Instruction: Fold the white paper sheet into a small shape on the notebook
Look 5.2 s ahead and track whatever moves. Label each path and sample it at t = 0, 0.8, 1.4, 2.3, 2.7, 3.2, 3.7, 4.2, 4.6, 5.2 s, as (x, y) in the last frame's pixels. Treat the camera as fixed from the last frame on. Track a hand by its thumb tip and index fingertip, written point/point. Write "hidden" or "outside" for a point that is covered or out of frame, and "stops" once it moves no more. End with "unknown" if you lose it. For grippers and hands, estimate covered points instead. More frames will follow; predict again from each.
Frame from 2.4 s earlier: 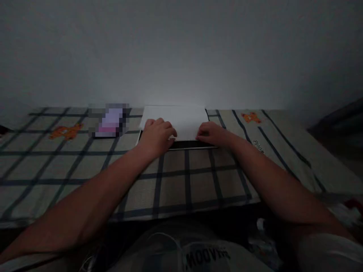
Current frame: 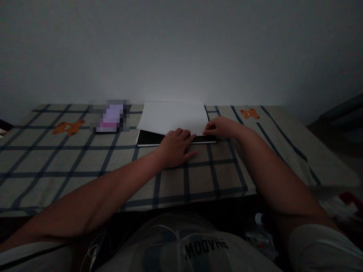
right hand: (203, 134)/(206, 137) (206, 134)/(206, 136) (208, 134)/(209, 135) (202, 134)/(198, 135) (202, 135)/(197, 136) (198, 137)/(202, 142) (203, 135)/(214, 141) (209, 132)/(222, 138) (214, 122)/(217, 130) (205, 134)/(206, 139)

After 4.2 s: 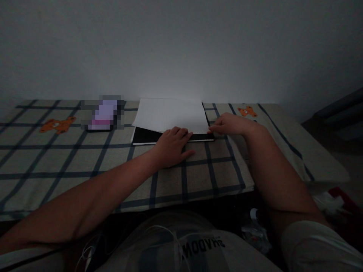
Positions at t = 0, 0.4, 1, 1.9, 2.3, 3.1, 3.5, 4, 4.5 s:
right hand: (207, 130)/(220, 136) (212, 120)/(215, 128) (203, 132)/(203, 138) (201, 134)/(206, 140) (202, 134)/(206, 140) (202, 132)/(204, 138) (200, 135)/(195, 139) (199, 133)/(194, 136) (195, 132)/(196, 135)

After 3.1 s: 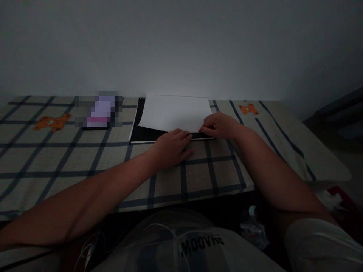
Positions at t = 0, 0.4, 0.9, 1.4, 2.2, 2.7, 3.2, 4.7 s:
right hand: (202, 130)/(203, 136) (199, 133)/(195, 137) (198, 131)/(194, 134) (194, 130)/(196, 133) (195, 130)/(195, 131) (200, 126)/(199, 128) (197, 132)/(198, 137) (205, 125)/(212, 130)

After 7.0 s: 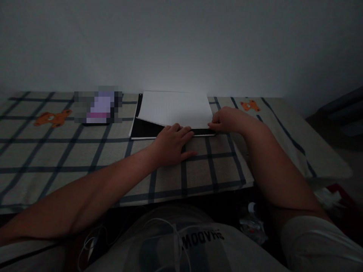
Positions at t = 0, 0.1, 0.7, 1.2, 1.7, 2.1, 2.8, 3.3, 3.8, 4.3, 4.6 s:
left hand: (197, 153)/(193, 134) (197, 153)/(193, 134) (197, 153)/(193, 134) (197, 153)/(194, 134) (196, 152)/(192, 134) (196, 152)/(192, 134) (192, 145)/(191, 132) (193, 147)/(190, 133) (192, 145)/(191, 133) (194, 148)/(192, 133) (193, 149)/(190, 134)
right hand: (209, 126)/(218, 132) (211, 126)/(219, 132) (217, 126)/(222, 131) (197, 129)/(195, 134) (196, 131)/(198, 136) (196, 131)/(197, 136) (200, 129)/(200, 134) (199, 127)/(196, 131) (196, 129)/(192, 131) (195, 130)/(193, 132) (200, 129)/(201, 132)

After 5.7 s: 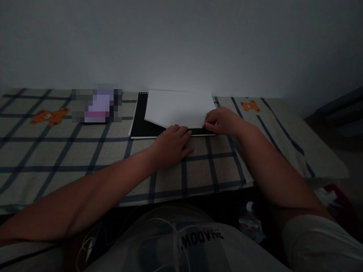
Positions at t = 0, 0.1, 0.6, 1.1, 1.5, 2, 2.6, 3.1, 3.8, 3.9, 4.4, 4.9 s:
left hand: (194, 149)/(191, 132) (194, 149)/(191, 132) (187, 151)/(187, 136) (175, 147)/(176, 130) (176, 149)/(176, 129) (176, 149)/(176, 130) (177, 148)/(177, 129) (177, 149)/(177, 129) (179, 147)/(174, 128) (179, 147)/(173, 127) (178, 146)/(174, 130) (179, 147)/(177, 131)
right hand: (204, 126)/(203, 131) (201, 127)/(199, 131) (196, 128)/(200, 135) (196, 128)/(199, 133) (194, 129)/(197, 132) (184, 131)/(181, 131) (185, 131)/(182, 132) (185, 130)/(180, 129) (183, 130)/(180, 130) (184, 130)/(179, 129) (183, 127)/(180, 129) (182, 127)/(182, 130)

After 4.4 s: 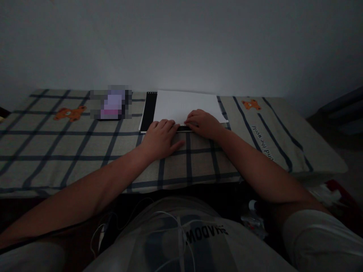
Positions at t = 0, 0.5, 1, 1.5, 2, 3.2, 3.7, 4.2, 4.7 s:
left hand: (183, 141)/(179, 126) (184, 141)/(182, 127) (184, 141)/(182, 127) (185, 143)/(181, 126) (184, 142)/(181, 127) (183, 141)/(175, 129) (179, 136)/(170, 128) (175, 134)/(168, 132) (170, 131)/(166, 129)

